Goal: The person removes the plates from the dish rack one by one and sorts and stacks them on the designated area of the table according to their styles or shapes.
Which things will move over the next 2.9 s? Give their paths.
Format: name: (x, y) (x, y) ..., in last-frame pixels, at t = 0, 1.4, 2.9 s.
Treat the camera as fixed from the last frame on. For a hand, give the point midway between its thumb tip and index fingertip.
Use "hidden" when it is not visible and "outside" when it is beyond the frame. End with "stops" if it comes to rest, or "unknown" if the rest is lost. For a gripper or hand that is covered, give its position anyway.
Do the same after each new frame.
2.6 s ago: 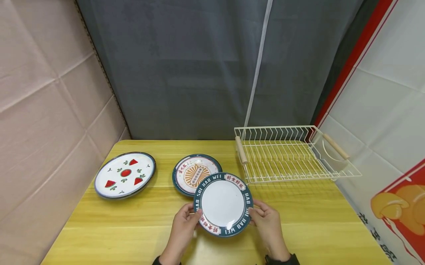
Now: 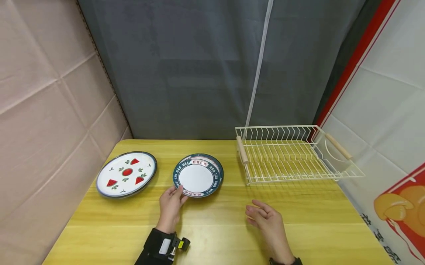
left hand: (181, 187) (177, 185) (201, 198)

